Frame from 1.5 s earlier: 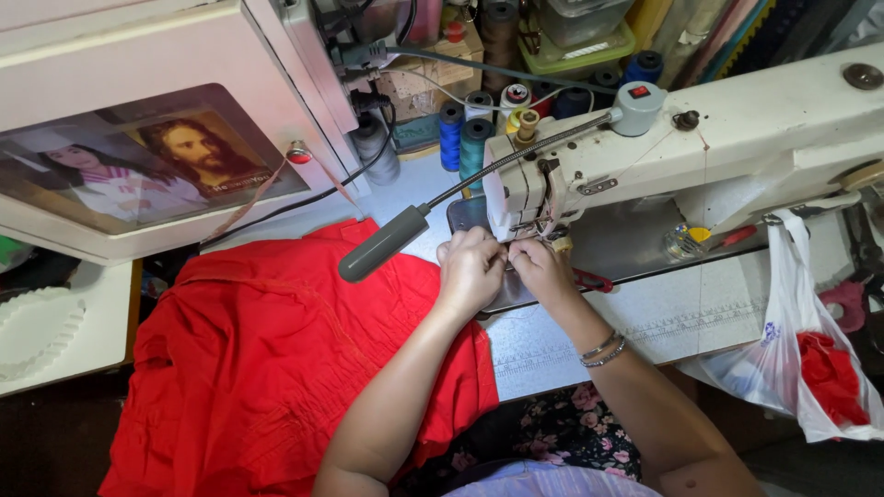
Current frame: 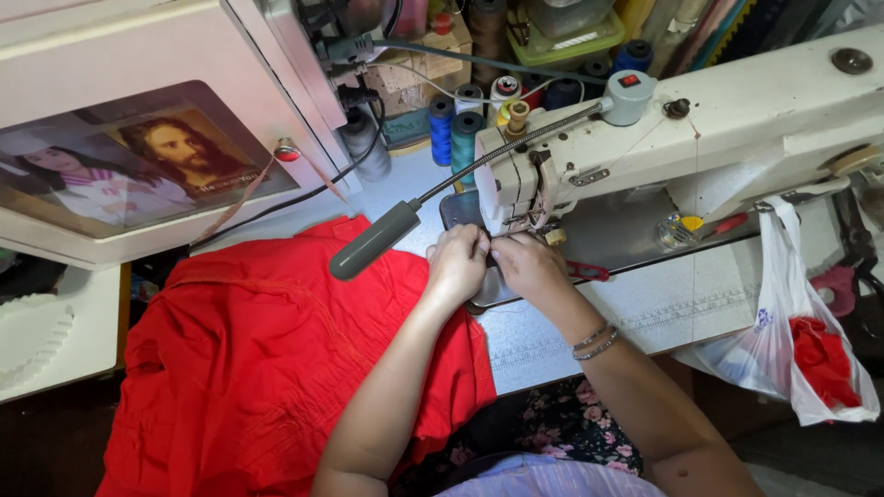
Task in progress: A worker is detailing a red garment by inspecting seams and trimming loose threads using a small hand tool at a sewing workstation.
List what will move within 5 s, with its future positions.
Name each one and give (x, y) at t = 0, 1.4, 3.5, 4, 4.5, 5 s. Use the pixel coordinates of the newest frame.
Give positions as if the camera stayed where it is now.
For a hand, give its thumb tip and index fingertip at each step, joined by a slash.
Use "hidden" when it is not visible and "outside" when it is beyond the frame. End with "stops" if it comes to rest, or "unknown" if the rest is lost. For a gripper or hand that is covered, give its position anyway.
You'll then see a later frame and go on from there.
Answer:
metal bobbin case: hidden hidden hidden hidden (524, 448) (399, 249)
left hand: (485, 245)/(485, 252) (487, 373)/(507, 352) unknown
right hand: (500, 254)/(487, 244) (512, 247)/(508, 250) (509, 253)/(515, 259) (510, 250)/(512, 247) (510, 251)/(510, 255) (422, 269)/(417, 233)

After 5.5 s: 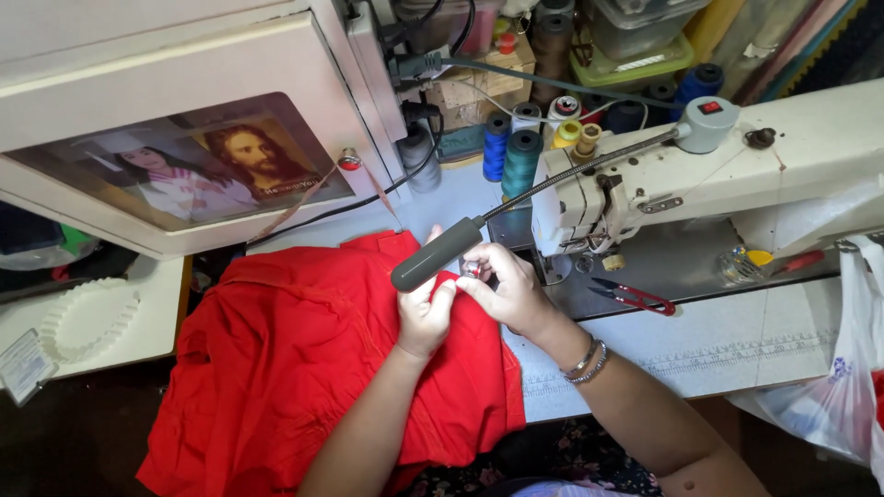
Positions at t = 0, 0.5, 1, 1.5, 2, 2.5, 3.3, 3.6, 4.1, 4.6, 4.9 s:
metal bobbin case: (471, 269) (467, 272) (450, 275) (450, 269) (445, 273) (441, 279) (446, 284) (440, 291) (444, 284) stops
left hand: (449, 275)/(449, 244) (461, 279)/(418, 229) (452, 281)/(392, 224) (453, 288)/(381, 231) (445, 283)/(379, 230) (451, 287)/(395, 227) (456, 295)/(448, 260) (447, 304)/(438, 247) (443, 295)/(423, 231) (454, 292)/(446, 266) (451, 287)/(454, 264)
right hand: (460, 279)/(466, 258) (459, 282)/(463, 263) (451, 286)/(448, 267) (457, 280)/(453, 258) (453, 285)/(454, 263) (457, 286)/(452, 281) (459, 291)/(452, 282) (457, 304)/(456, 281) (454, 283)/(449, 283) (454, 273)/(451, 272) (454, 267)/(449, 268)

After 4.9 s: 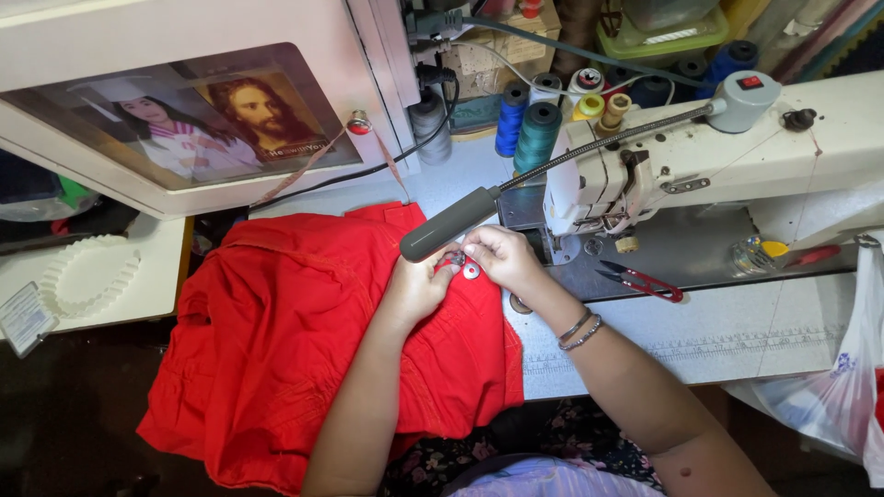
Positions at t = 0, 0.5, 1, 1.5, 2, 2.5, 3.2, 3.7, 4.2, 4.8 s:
metal bobbin case: (456, 257) (464, 262) (467, 264) (453, 248) (445, 246) (389, 232) (307, 212) hidden hidden hidden
left hand: (463, 264)/(467, 240) (463, 271)/(465, 250) (468, 273)/(469, 258) (457, 258)/(456, 235) (455, 239)/(447, 244) (444, 241)/(445, 236) (298, 216)/(292, 207) (346, 228)/(352, 215) (423, 242)/(427, 248) (436, 266)/(429, 276)
right hand: (466, 243)/(460, 244) (467, 241)/(465, 245) (473, 246)/(471, 257) (477, 247)/(475, 256) (483, 236)/(479, 242) (469, 222)/(464, 217) (461, 254)/(452, 245) (462, 262)/(456, 237) (461, 262)/(463, 253) (450, 256)/(442, 244)

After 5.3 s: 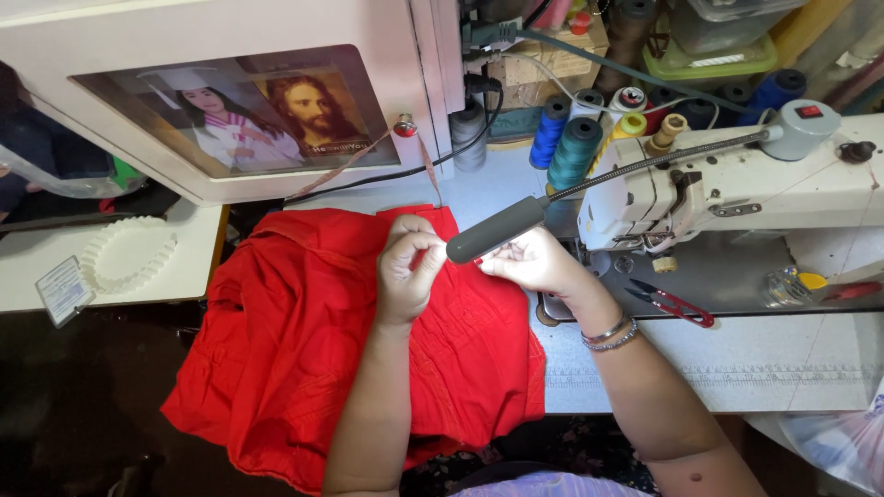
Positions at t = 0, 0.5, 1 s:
left hand: (442, 243)/(440, 253) (490, 265)/(486, 269) (477, 258)/(474, 263)
right hand: (483, 264)/(475, 248) (489, 231)/(500, 220) (488, 257)/(490, 245)

